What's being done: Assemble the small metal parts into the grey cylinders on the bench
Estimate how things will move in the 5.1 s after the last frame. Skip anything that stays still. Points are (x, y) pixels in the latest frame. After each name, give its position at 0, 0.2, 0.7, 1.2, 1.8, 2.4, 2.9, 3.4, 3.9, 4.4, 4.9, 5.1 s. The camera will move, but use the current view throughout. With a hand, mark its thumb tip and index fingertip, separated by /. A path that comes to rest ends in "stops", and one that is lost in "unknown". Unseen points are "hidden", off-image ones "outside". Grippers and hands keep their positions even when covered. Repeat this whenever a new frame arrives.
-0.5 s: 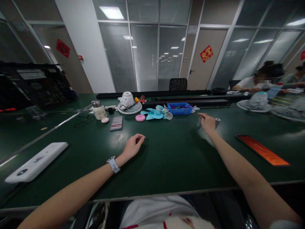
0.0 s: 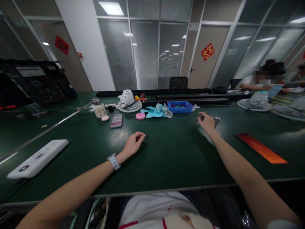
short grey metal cylinder: (199, 121) (199, 121) (199, 121) (200, 120) (191, 119) (155, 144) (155, 144) (196, 117) (199, 119) (202, 121) stops
left hand: (144, 136)/(145, 137) (144, 136)/(145, 137) (144, 136)/(145, 137) (145, 136)/(145, 137) (147, 137)/(147, 136) (155, 142)/(156, 140) (149, 140)/(149, 140) (148, 138)/(149, 139) (139, 136)/(144, 137) stops
right hand: (198, 118)/(199, 112) (199, 118)/(198, 113) (199, 118)/(199, 114) (198, 118)/(198, 115) (185, 119)/(190, 113) (153, 149)/(152, 136) (153, 148)/(153, 135) (191, 118)/(196, 111) (192, 119)/(199, 111) (154, 150)/(147, 150) (198, 116)/(195, 113) (203, 116)/(201, 114)

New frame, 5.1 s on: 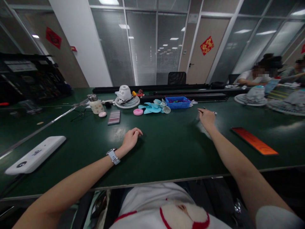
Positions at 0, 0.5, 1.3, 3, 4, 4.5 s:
short grey metal cylinder: (199, 116) (199, 116) (199, 116) (149, 136) stops
left hand: (137, 132)/(142, 135) (138, 132)/(142, 135) (138, 132)/(142, 135) (199, 151)/(206, 142) (251, 177)/(240, 167) (246, 177)/(249, 179)
right hand: (200, 111)/(199, 109) (202, 110)/(201, 107) (202, 112)/(201, 109) (148, 141)/(146, 132) stops

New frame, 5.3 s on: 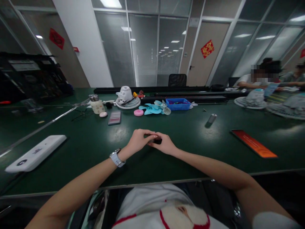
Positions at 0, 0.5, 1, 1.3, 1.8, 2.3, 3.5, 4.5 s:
short grey metal cylinder: (152, 140) (152, 139) (193, 115) (199, 117) stops
tiny metal part: hidden (149, 131) (149, 136) (147, 138) (148, 139) (149, 140) hidden hidden
left hand: (156, 136)/(157, 135) (149, 131)/(144, 127) (149, 137)/(148, 131) (139, 130)/(143, 132) (138, 131)/(140, 136) (138, 132)/(139, 137) stops
right hand: (149, 145)/(151, 139) (149, 146)/(151, 139) (187, 115)/(192, 114) (196, 118)/(201, 116) (149, 148)/(142, 144) (154, 141)/(147, 142) (200, 113)/(196, 111) (200, 113)/(198, 111)

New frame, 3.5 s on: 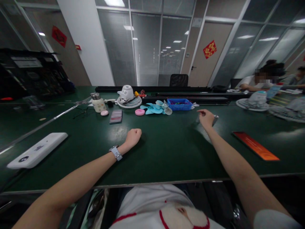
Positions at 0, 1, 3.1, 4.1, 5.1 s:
short grey metal cylinder: (199, 118) (199, 118) (156, 136) (198, 118) (198, 118)
right hand: (201, 114)/(197, 112) (202, 114)/(200, 112) (155, 140)/(155, 123) (170, 124)/(169, 117) (200, 113)/(199, 111)

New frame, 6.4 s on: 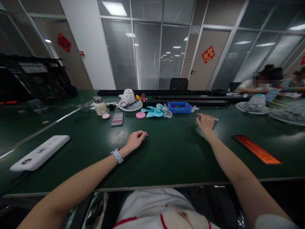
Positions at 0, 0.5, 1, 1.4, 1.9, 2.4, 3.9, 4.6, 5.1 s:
short grey metal cylinder: (198, 120) (193, 119) (156, 141) (156, 140) (172, 125) (196, 119) stops
left hand: (146, 133)/(147, 136) (147, 133)/(148, 135) (154, 138)/(156, 136) (154, 134)/(154, 134) (151, 141)/(151, 140) (141, 130)/(140, 134) (143, 131)/(142, 132) (142, 132)/(144, 132) (142, 132)/(145, 133)
right hand: (197, 118)/(199, 115) (189, 120)/(192, 115) (154, 146)/(151, 131) (154, 146)/(152, 129) (170, 127)/(174, 115) (192, 119)/(200, 112) (198, 117)/(193, 115) (197, 116)/(193, 115) (193, 118)/(196, 112)

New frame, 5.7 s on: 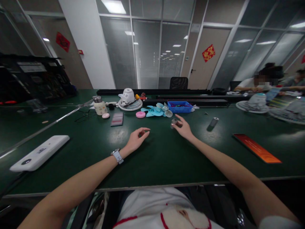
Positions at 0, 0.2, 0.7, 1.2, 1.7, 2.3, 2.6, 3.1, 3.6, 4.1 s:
short grey metal cylinder: (174, 123) (157, 137) (155, 142) (155, 142) (192, 117) (195, 119) stops
left hand: (148, 133)/(150, 131) (152, 136)/(154, 131) (156, 137)/(156, 136) (150, 141)/(151, 140) (143, 133)/(147, 134) (139, 132)/(141, 136) stops
right hand: (173, 125)/(176, 115) (157, 142)/(156, 126) (154, 147)/(153, 132) (153, 149)/(152, 139) (187, 117)/(190, 114) (175, 124)/(177, 116) (151, 145)/(145, 140) (183, 119)/(179, 115) (198, 116)/(196, 114) (198, 114)/(198, 113)

